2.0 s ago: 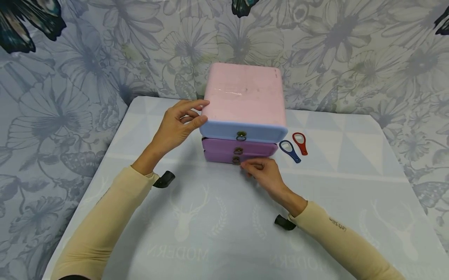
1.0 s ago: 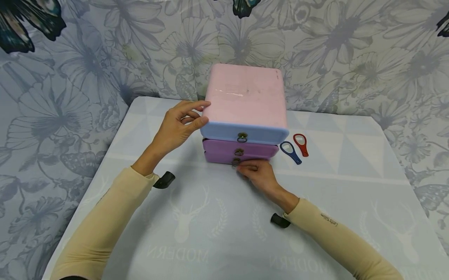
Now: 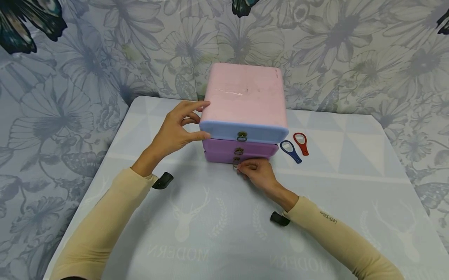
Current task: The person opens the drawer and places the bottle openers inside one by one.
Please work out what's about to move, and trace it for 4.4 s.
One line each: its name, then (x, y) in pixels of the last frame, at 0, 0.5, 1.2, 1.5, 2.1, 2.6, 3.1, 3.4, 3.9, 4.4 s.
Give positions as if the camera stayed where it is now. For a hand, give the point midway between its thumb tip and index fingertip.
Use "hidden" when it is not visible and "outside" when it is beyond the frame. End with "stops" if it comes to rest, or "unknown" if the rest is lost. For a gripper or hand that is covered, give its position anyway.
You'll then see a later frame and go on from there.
purple bottom drawer: (236, 159) (236, 158) (236, 161) (236, 162) (236, 167) (235, 171) (235, 174) stops
right hand: (238, 168) (238, 168) (238, 173) (237, 177) (236, 187) (235, 194) (235, 201) (235, 203) (232, 210) (250, 192)

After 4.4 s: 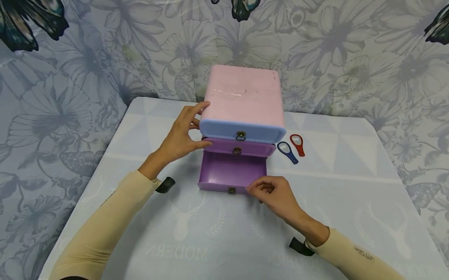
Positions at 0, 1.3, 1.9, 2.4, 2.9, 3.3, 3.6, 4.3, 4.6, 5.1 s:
blue bottle opener: (288, 152) (286, 150) (287, 151) (288, 152) (288, 152) (289, 151) (291, 154) (283, 166) (277, 169) (253, 172)
right hand: (249, 191) (287, 151) (292, 152) (291, 157) (292, 157) (294, 156) (296, 159) (290, 174) (283, 176) (260, 176)

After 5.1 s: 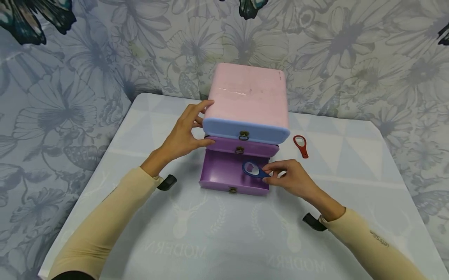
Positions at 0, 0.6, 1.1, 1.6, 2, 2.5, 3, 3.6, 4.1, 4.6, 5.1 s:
blue bottle opener: (256, 172) (234, 171) (223, 172) (220, 174) (219, 175) (223, 176) stops
right hand: (263, 176) (241, 177) (229, 175) (225, 175) (223, 176) (230, 174) (245, 177) (271, 173) (289, 155) (301, 146) (303, 146)

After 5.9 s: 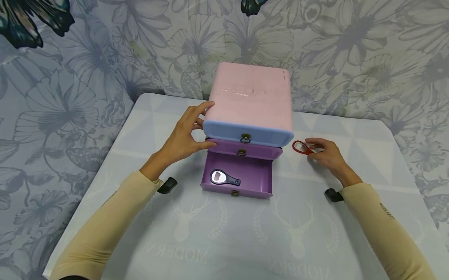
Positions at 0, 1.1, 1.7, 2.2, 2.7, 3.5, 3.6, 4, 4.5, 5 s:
red bottle opener: (304, 149) (302, 150) (301, 151) (301, 156) (295, 163) (272, 178) (271, 178) (255, 178) (246, 175) (244, 175)
right hand: (308, 149) (302, 152) (301, 154) (302, 159) (297, 167) (277, 181) (275, 182) (259, 182) (250, 179) (249, 178)

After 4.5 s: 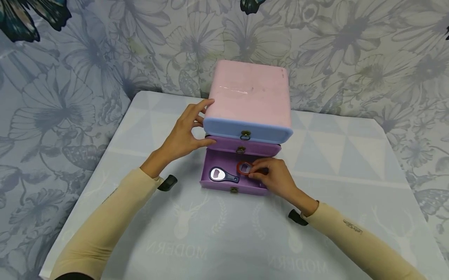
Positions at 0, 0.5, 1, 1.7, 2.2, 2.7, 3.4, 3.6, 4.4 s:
purple bottom drawer: (236, 173) (236, 173) (236, 173) (236, 173) (236, 173) (236, 172) (237, 169) (237, 166) (238, 160)
right hand: (250, 176) (248, 175) (254, 175) (235, 209) (233, 207) (235, 200) (235, 196) (236, 188) (237, 171)

